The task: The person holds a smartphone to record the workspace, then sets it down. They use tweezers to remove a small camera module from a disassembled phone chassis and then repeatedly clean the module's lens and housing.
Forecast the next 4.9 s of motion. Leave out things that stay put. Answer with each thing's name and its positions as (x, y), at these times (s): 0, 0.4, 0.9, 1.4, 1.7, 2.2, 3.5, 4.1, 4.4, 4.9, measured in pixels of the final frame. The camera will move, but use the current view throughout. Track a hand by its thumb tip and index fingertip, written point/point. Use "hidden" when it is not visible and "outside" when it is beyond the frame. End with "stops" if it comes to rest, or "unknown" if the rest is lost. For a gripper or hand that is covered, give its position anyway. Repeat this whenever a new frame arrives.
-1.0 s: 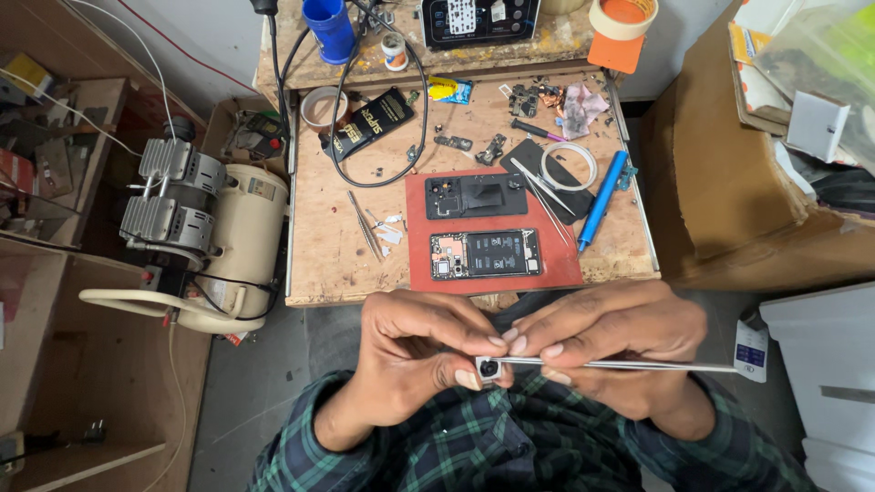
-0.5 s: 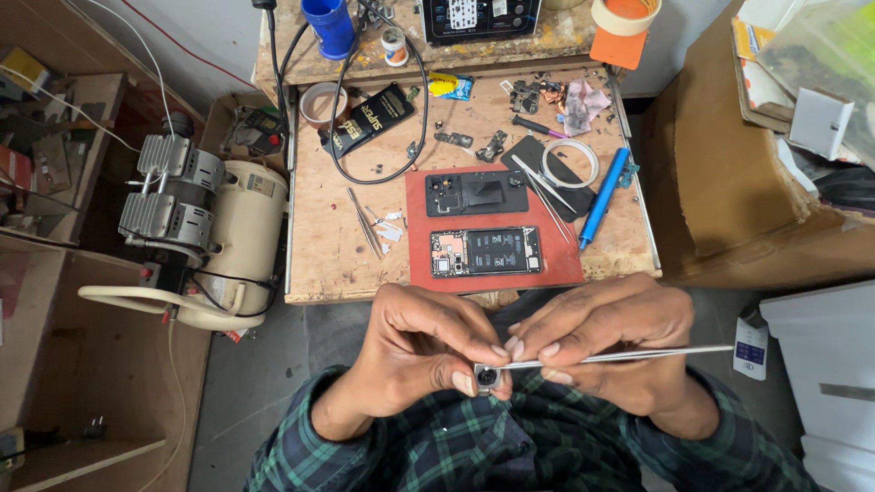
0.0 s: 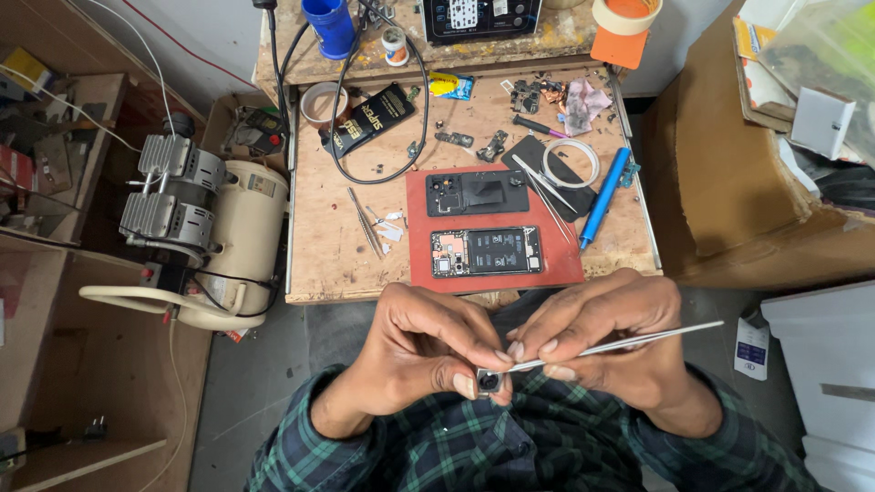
small square camera module: (489, 381) (490, 390) (493, 396) (488, 385) (485, 383) (486, 377) (484, 364) (491, 365) stops
long steel tweezers: (614, 346) (607, 340) (601, 338) (605, 335) (614, 357) (614, 357) (599, 356) (601, 362) (612, 360) (609, 359)
left hand: (475, 391)/(495, 363) (476, 400)/(497, 372) (477, 403)/(497, 379) (471, 396)/(491, 367) (469, 396)/(492, 364) (475, 390)/(488, 357) (468, 372)/(472, 351) (476, 373)/(483, 349) stops
right hand: (554, 369)/(555, 359) (558, 370)/(559, 360) (557, 375)/(560, 368) (565, 364)/(558, 351) (560, 377)/(557, 364) (566, 375)/(556, 359) (552, 366)/(543, 346) (544, 364)/(546, 348) stops

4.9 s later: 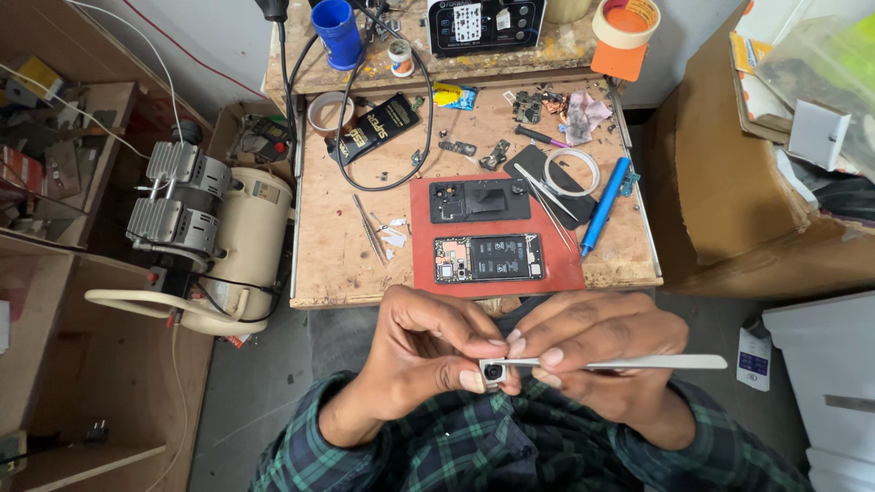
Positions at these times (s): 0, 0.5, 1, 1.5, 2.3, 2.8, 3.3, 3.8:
small square camera module: (494, 372) (489, 366) (499, 361) (513, 353) (505, 341) stops
long steel tweezers: (610, 362) (602, 389) (698, 376) (620, 412) (571, 407) (600, 397) (591, 380) (599, 369)
left hand: (481, 380)/(490, 356) (478, 367)/(485, 350) (486, 366)/(505, 342) (508, 363)/(519, 345) (501, 352)/(507, 336) (500, 356)/(513, 334) (502, 355)/(508, 335) (491, 353)/(496, 333)
right hand: (551, 377)/(548, 357) (541, 375)/(552, 372) (604, 327)/(582, 326) (532, 354)/(531, 331) (523, 331)/(530, 326) (530, 341)/(533, 328) (522, 331)/(518, 319) (527, 343)/(524, 319)

